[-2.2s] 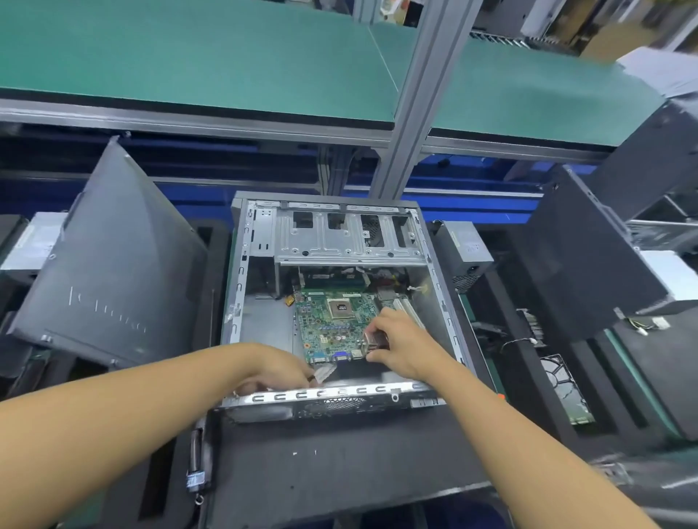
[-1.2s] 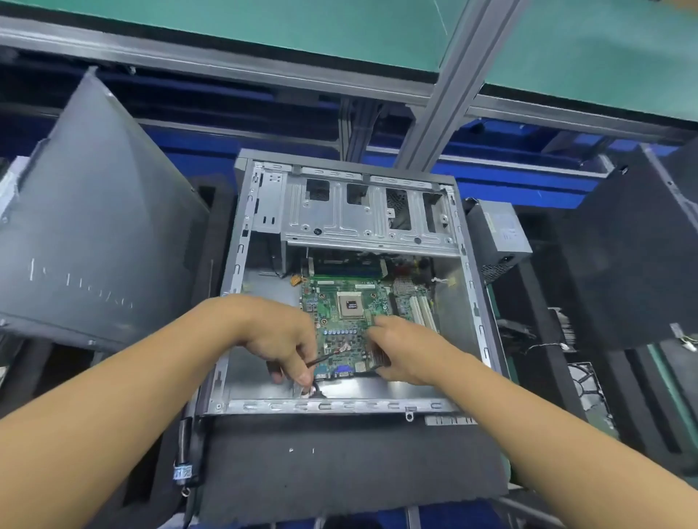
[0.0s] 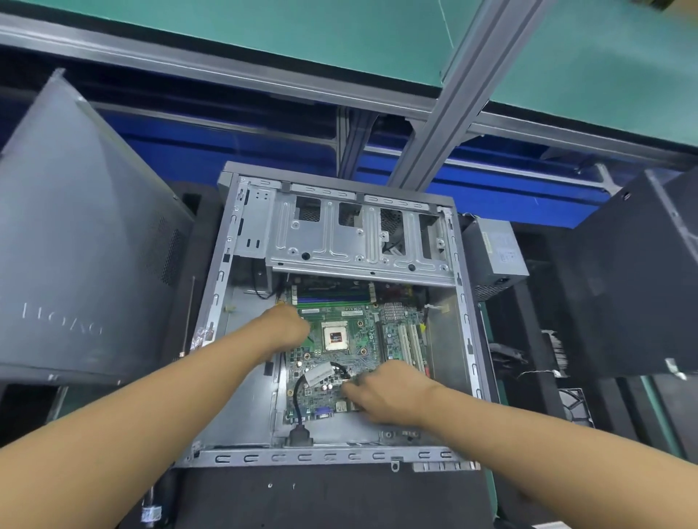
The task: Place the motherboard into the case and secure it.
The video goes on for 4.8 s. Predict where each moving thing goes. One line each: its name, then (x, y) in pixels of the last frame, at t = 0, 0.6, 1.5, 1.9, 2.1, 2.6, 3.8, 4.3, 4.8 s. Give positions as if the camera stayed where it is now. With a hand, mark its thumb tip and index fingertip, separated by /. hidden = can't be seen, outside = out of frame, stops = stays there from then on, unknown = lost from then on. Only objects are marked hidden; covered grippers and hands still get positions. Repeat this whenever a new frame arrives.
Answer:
green motherboard: (351, 351) (351, 367) (350, 374) (352, 370) (353, 370) stops
left hand: (298, 319)/(284, 308) (296, 335)/(289, 336) (277, 341)/(279, 335) (276, 362)/(281, 360) (273, 360)/(282, 358) (277, 351)/(285, 342) unknown
right hand: (364, 389)/(358, 385) (351, 417)/(348, 400) (359, 426)/(341, 414) (367, 418)/(346, 415) (373, 378)/(364, 382) (422, 344)/(419, 311) unknown

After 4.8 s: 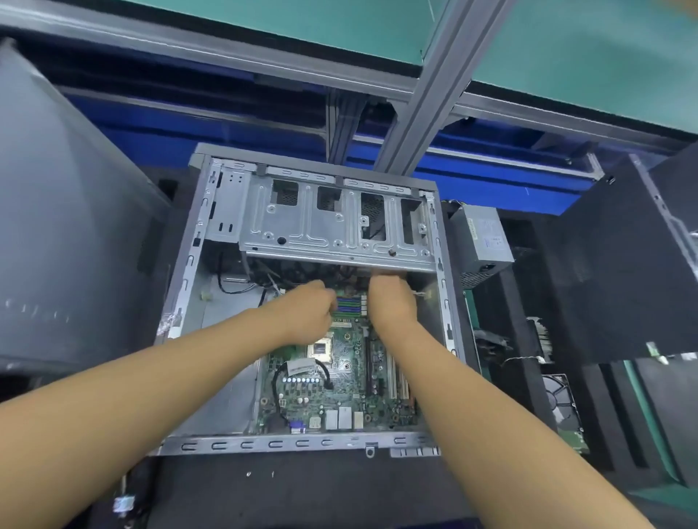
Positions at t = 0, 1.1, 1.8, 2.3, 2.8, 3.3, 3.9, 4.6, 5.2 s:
left hand: (326, 309)/(332, 304) (259, 357)/(257, 344) (259, 358)/(259, 347) (260, 350)/(260, 349) (256, 362)/(258, 360) (263, 326)/(258, 318) (269, 334)/(271, 316) (291, 285)/(292, 296) (290, 291)/(277, 295)
right hand: (386, 301)/(379, 299) (335, 422)/(340, 400) (345, 411)/(339, 408) (331, 410)/(325, 413) (344, 402)/(319, 414) (343, 407)/(329, 412) (345, 425)/(334, 421) (345, 406)/(329, 417) (353, 413)/(335, 420)

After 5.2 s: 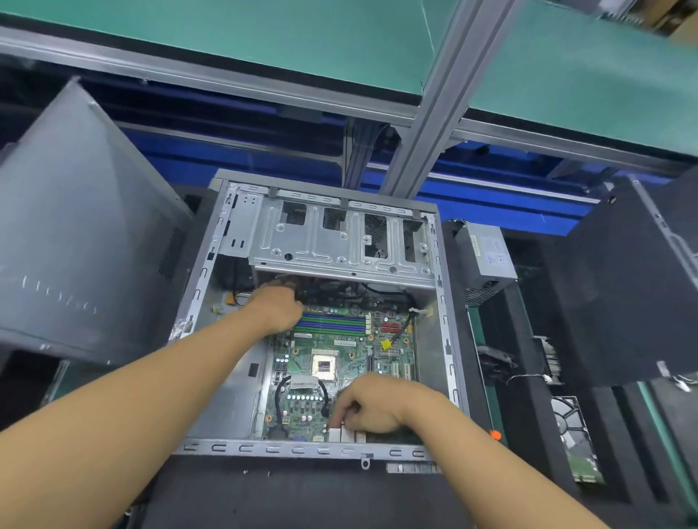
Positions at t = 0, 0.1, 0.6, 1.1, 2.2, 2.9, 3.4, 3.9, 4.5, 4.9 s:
orange-handled screwdriver: (496, 435) (496, 435) (496, 435) (496, 435) (496, 435) (496, 435) (496, 435) (496, 435) (496, 435) (518, 432)
left hand: (295, 298)/(283, 303) (290, 299)/(282, 300) (281, 304)/(289, 287) (287, 308)/(291, 288) (291, 328)/(282, 339) (440, 388)/(454, 404) (377, 390)/(396, 394) (351, 390)/(366, 399) (520, 460)/(511, 462) (526, 420)/(529, 423)
right hand: (349, 417)/(332, 423) (350, 401)/(335, 413) (345, 434)/(341, 423) (375, 403)/(375, 402) (366, 365)/(358, 364) (479, 433)/(464, 420) (388, 433)/(373, 429) (437, 452)/(422, 432) (510, 463)/(505, 451) (491, 426)/(486, 423)

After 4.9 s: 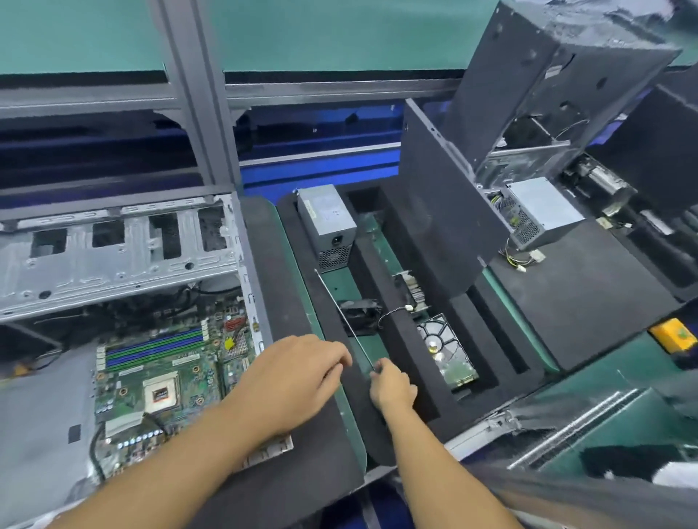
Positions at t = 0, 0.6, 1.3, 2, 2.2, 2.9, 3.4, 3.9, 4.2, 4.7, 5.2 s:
orange-handled screwdriver: (373, 369) (280, 322) (308, 419) stops
small screw: hidden hidden hidden (341, 299) (191, 313) outside outside hidden hidden hidden hidden
left hand: (342, 359)/(352, 359) (332, 346)/(345, 340) (344, 325)/(343, 330) (265, 290)/(280, 288) (138, 323)/(152, 318) outside outside outside outside outside outside
right hand: (375, 371)/(373, 369) (305, 361)/(306, 350) (364, 372)/(367, 373) (340, 305)/(341, 307) (203, 316)/(194, 314) outside outside outside outside outside outside

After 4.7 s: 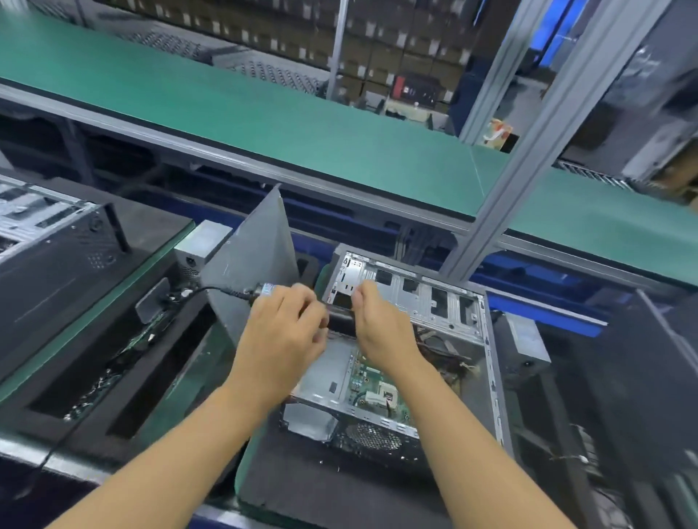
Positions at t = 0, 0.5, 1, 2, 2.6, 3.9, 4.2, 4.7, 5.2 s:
black corded electric screwdriver: (327, 314) (344, 283) (326, 253) (328, 252) (328, 252) (337, 295) (338, 293) (339, 297) (334, 284)
small screw: hidden hidden (423, 369) (420, 361) (396, 372) hidden hidden hidden hidden
left hand: (320, 330)/(318, 325) (364, 266)/(359, 276) (344, 227)/(326, 236) (346, 232)/(332, 239) (355, 239)/(334, 241) (350, 273)/(345, 278) (349, 273)/(345, 279) (352, 279)/(346, 281) (317, 262)/(335, 250)
right hand: (352, 292)/(358, 306) (386, 282)/(382, 297) (425, 368)/(421, 364) (420, 364)/(415, 362) (395, 377)/(397, 368) (343, 410)/(342, 405) (344, 408)/(340, 405) (364, 372)/(345, 363) (306, 261)/(312, 238)

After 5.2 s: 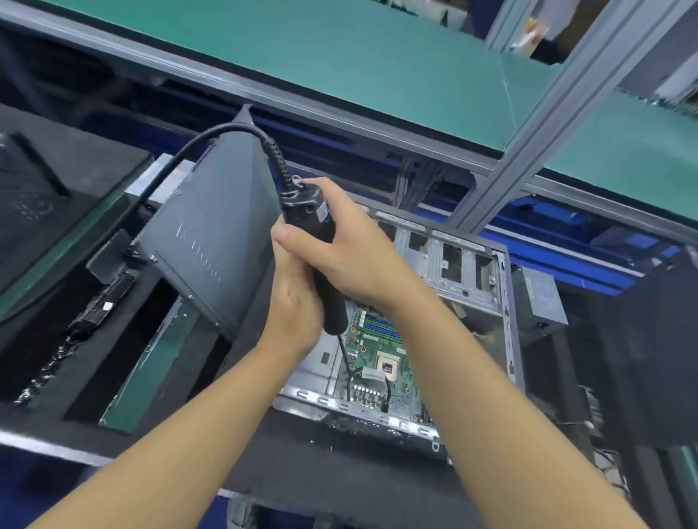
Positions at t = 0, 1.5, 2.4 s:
black corded electric screwdriver: (321, 262) (332, 295) (254, 248)
open computer case: (398, 327) (387, 335) (342, 324)
left hand: (295, 229)/(322, 211) (275, 335)/(297, 267) (242, 317)/(273, 254)
right hand: (278, 230)/(287, 192) (288, 255)/(332, 248) (240, 206)/(246, 216)

